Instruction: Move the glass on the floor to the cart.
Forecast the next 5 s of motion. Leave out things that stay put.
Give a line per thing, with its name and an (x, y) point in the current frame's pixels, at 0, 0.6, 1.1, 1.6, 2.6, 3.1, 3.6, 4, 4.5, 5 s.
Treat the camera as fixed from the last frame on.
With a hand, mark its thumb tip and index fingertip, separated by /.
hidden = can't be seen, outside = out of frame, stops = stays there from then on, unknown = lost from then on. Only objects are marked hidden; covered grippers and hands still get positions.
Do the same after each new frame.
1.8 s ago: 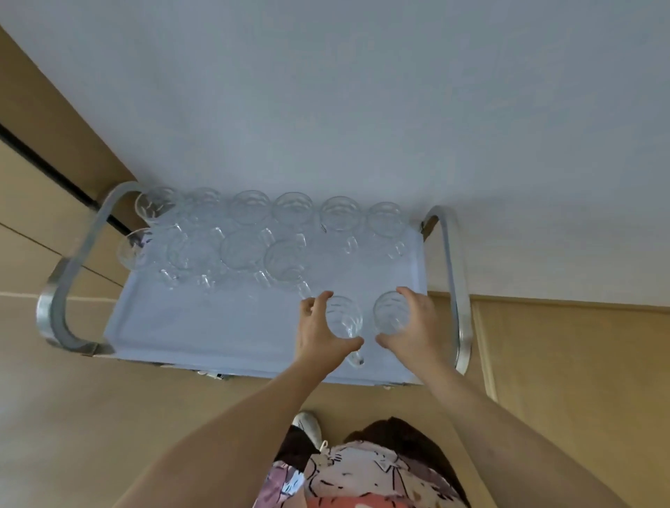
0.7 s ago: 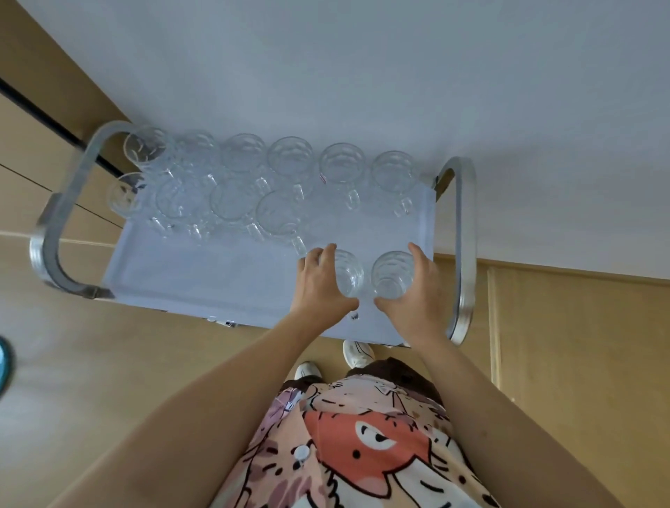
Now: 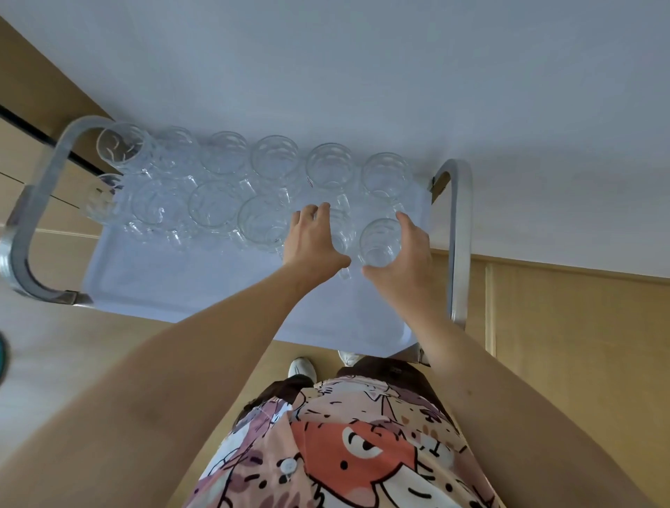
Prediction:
left hand: (345, 261)/(325, 207) (352, 255)/(319, 200) (377, 227)/(370, 172) (643, 367)/outside unknown
right hand: (367, 264)/(399, 212) (354, 256)/(392, 204) (396, 249)/(456, 205) (613, 409)/outside unknown

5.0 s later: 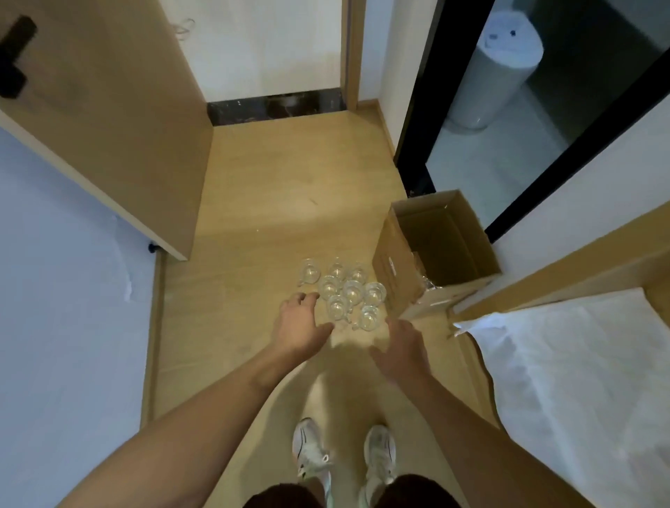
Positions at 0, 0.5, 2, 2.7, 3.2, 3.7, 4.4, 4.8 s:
clear dimpled glass mug: (337, 308) (337, 308) (337, 305) (335, 308) (326, 298) (326, 196) outside hidden
clear glass mug with red sticker: (368, 317) (368, 317) (372, 316) (368, 321) (359, 303) (388, 205) outside hidden
left hand: (331, 322)/(314, 293) (344, 309)/(331, 292) (347, 320)/(347, 319) (339, 320)/(342, 325) (325, 301)/(329, 312) (323, 180)/(328, 190) outside unknown
right hand: (368, 345)/(387, 319) (361, 322)/(373, 307) (355, 319)/(351, 323) (355, 331)/(357, 340) (351, 314)/(358, 322) (379, 209)/(390, 218) outside unknown

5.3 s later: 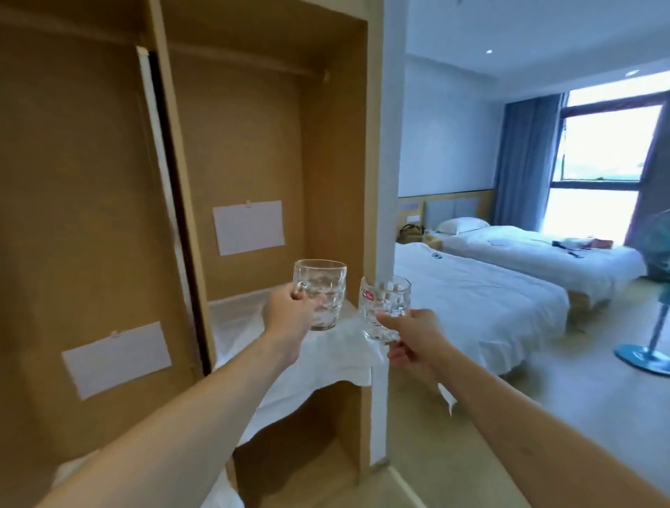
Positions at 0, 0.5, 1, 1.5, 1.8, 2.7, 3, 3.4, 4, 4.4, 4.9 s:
clear dimpled glass mug: (320, 293) (498, 296) (554, 290) (604, 296) (638, 296) outside outside outside outside outside outside
clear glass mug with red sticker: (384, 308) (553, 316) (596, 311) (648, 323) outside outside outside outside outside outside outside
left hand: (322, 298)/(307, 302) (499, 297)/(483, 298) (557, 289)/(540, 286) (607, 297)/(592, 293) (639, 297)/(627, 293) outside outside outside outside outside outside
right hand: (375, 318)/(389, 328) (541, 320)/(556, 335) (583, 310)/(595, 324) (634, 319)/(648, 335) outside outside outside outside outside outside outside

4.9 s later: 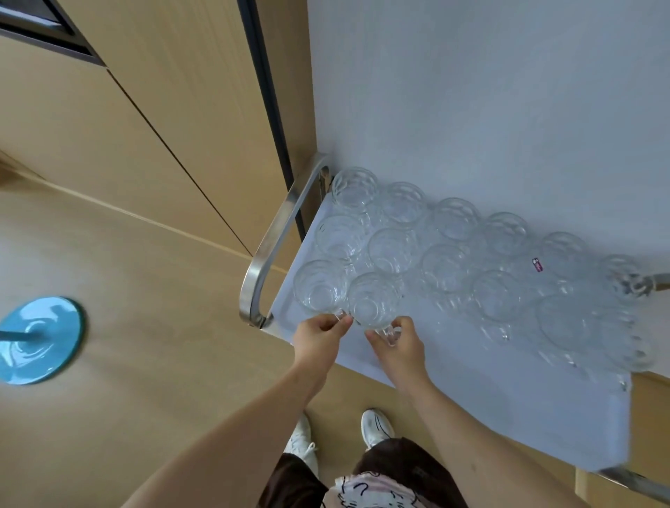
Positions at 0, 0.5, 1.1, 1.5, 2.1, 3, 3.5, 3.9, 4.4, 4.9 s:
left hand: (349, 317)/(343, 336) (345, 327)/(335, 333) (395, 346)/(398, 319) (602, 507)/(636, 469) outside unknown
right hand: (366, 332)/(385, 329) (365, 331)/(388, 322) (410, 378)/(444, 352) outside outside unknown

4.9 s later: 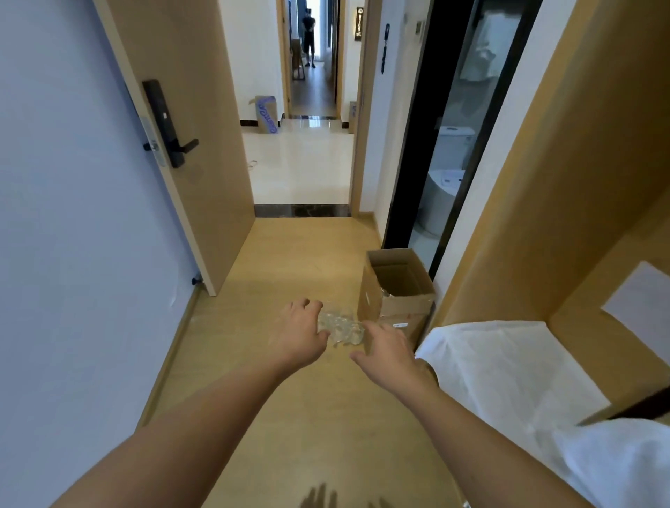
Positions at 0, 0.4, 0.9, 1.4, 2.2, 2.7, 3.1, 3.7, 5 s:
clear dimpled glass mug: (309, 316) (309, 316) (309, 316) (309, 316) (309, 316) (309, 316) (309, 316) (310, 314) (307, 294)
clear dimpled glass mug: hidden hidden hidden (320, 321) (320, 321) (320, 321) (320, 321) (322, 323) (320, 299)
left hand: (329, 327)/(319, 303) (309, 291)/(300, 275) (311, 257)/(303, 248) (305, 253)/(299, 246) (285, 256)/(287, 254) (290, 301)/(289, 297) (296, 315)/(290, 311) (301, 316)/(302, 315) (300, 283)/(300, 289)
right hand: (350, 349)/(362, 320) (329, 306)/(340, 287) (331, 271)/(338, 263) (325, 259)/(335, 257) (293, 274)/(306, 279) (293, 314)/(303, 317) (300, 323)/(305, 327) (306, 320)/(304, 323) (311, 297)/(308, 304)

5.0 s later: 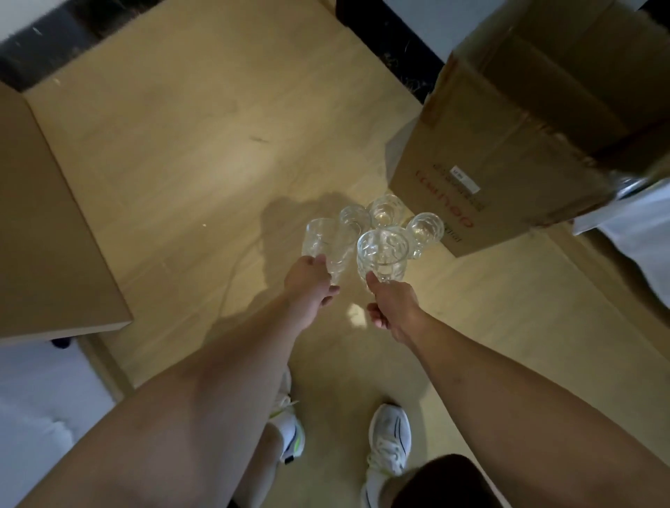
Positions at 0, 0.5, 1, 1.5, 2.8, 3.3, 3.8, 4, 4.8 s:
clear dimpled glass mug: (328, 247) (347, 86) hidden hidden hidden hidden hidden hidden hidden
clear dimpled glass mug: (382, 257) (593, 131) hidden hidden hidden hidden hidden hidden hidden
left hand: (316, 255)/(323, 262) (344, 13)/(354, 102) unknown
right hand: (368, 272)/(370, 289) (588, 136)/(555, 215) unknown

